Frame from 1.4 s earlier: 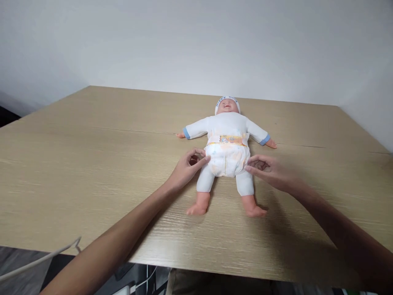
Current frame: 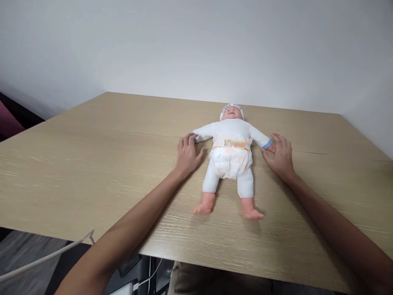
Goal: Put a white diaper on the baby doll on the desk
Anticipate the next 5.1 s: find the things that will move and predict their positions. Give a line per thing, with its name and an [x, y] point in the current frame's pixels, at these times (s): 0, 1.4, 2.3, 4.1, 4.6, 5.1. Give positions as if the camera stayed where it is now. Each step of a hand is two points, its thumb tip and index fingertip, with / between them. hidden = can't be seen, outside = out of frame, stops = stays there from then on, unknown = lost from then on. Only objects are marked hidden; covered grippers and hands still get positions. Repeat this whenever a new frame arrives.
baby doll in white outfit: [232, 134] [231, 134] [232, 134] outside outside outside
white diaper with orange print: [231, 160] [231, 161] [231, 161] outside outside outside
left hand: [204, 148]/[199, 137] [215, 135]/[209, 128] [215, 135]/[208, 132] unknown
right hand: [263, 148]/[270, 135] [252, 140]/[255, 132] [252, 139]/[253, 134] outside/[244, 287] unknown

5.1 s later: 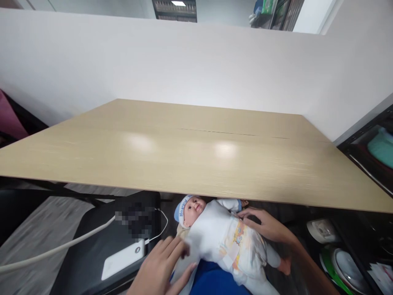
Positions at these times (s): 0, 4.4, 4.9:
baby doll in white outfit: [216, 234] [205, 236] [206, 239]
white diaper with orange print: [247, 252] [239, 213] [240, 213]
right hand: [243, 222]/[236, 217] [242, 195]/[241, 200] unknown

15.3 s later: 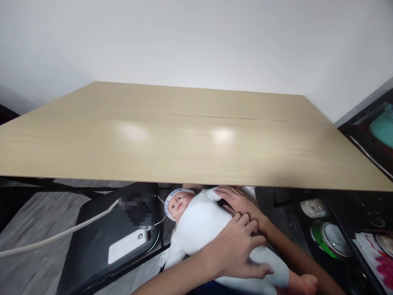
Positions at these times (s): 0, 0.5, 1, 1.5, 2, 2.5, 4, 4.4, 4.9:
baby doll in white outfit: [205, 226] [204, 229] [210, 252] [230, 167] [227, 166] [223, 128] [218, 106] stops
left hand: [275, 282]/[262, 248] [182, 246]/[175, 235] [179, 269]/[184, 247] [201, 169]/[205, 155] [198, 160]/[193, 154] [203, 128]/[193, 126] [193, 115]/[188, 110] [189, 114]/[185, 108] [211, 181]/[206, 177]
right hand: [225, 204]/[213, 193] [217, 203]/[214, 196] [231, 207]/[218, 193] [253, 159]/[251, 152] [258, 165]/[259, 159] [244, 131]/[249, 130] [239, 118]/[243, 111] [241, 120]/[245, 106] unknown

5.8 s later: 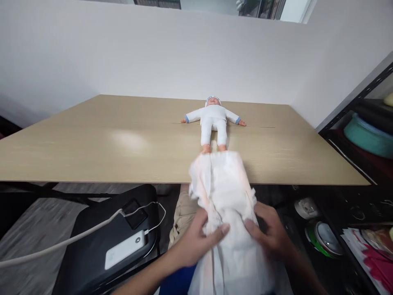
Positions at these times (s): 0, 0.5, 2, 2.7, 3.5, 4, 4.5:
baby doll in white outfit: [214, 113] [214, 113] [214, 113] [212, 115] [208, 106] [211, 111] [210, 110]
white diaper with orange print: [227, 217] [208, 172] [215, 181] [210, 166] [211, 152] [207, 141] [202, 130]
left hand: [226, 221]/[224, 207] [211, 193]/[208, 187] [194, 176]/[197, 172] [215, 149]/[224, 150] [218, 119]/[226, 113] [215, 106]/[215, 112] [217, 116]/[220, 111]
right hand: [242, 219]/[248, 229] [233, 190]/[233, 189] [203, 174]/[206, 159] [203, 177]/[204, 162] [207, 142]/[206, 136] unknown

